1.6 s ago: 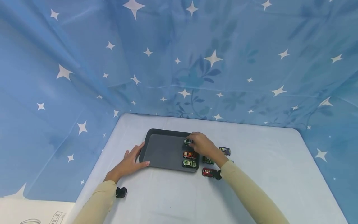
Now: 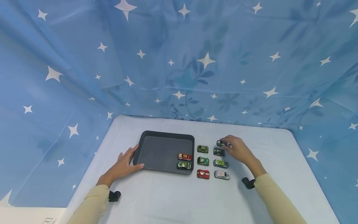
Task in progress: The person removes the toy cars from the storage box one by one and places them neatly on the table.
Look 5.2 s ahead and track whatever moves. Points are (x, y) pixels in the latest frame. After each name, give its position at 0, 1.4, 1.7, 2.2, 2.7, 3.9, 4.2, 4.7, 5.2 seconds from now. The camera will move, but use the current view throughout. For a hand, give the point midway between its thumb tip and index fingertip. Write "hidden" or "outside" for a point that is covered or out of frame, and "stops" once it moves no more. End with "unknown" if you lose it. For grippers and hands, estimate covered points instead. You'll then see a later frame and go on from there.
white and dark green toy car: (223, 144) (238, 153) stops
right hand: (223, 145) (239, 153) (239, 153) (238, 154) (237, 149) (210, 140) (202, 140) (189, 143) (181, 147)

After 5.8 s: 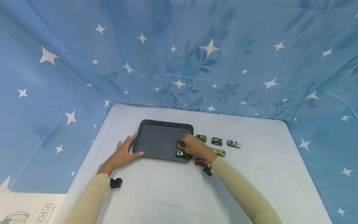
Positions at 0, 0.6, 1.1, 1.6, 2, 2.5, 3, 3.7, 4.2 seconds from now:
orange-red toy car: (182, 145) (182, 145) (185, 139) (195, 138) (205, 139) (218, 142) (230, 147) (236, 152) (236, 153)
right hand: (181, 146) (181, 145) (183, 140) (193, 139) (204, 141) (216, 143) (229, 148) (235, 153) (235, 154)

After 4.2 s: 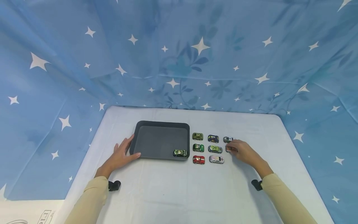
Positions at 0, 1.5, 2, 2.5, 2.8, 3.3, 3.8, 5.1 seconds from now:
green and black patterned toy car: (180, 152) (180, 152) (180, 152) (180, 152) (180, 152) (180, 152) (179, 152) (195, 144)
right hand: (231, 150) (202, 134) (186, 135) (178, 142) (177, 146) (178, 153) (177, 153) (194, 145)

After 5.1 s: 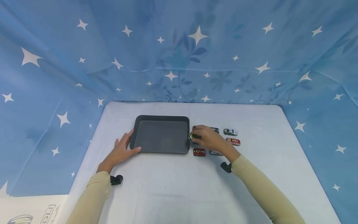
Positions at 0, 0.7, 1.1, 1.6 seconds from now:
green and black patterned toy car: (195, 138) (218, 141) (229, 146) (235, 150)
right hand: (194, 139) (217, 144) (229, 147) (236, 151)

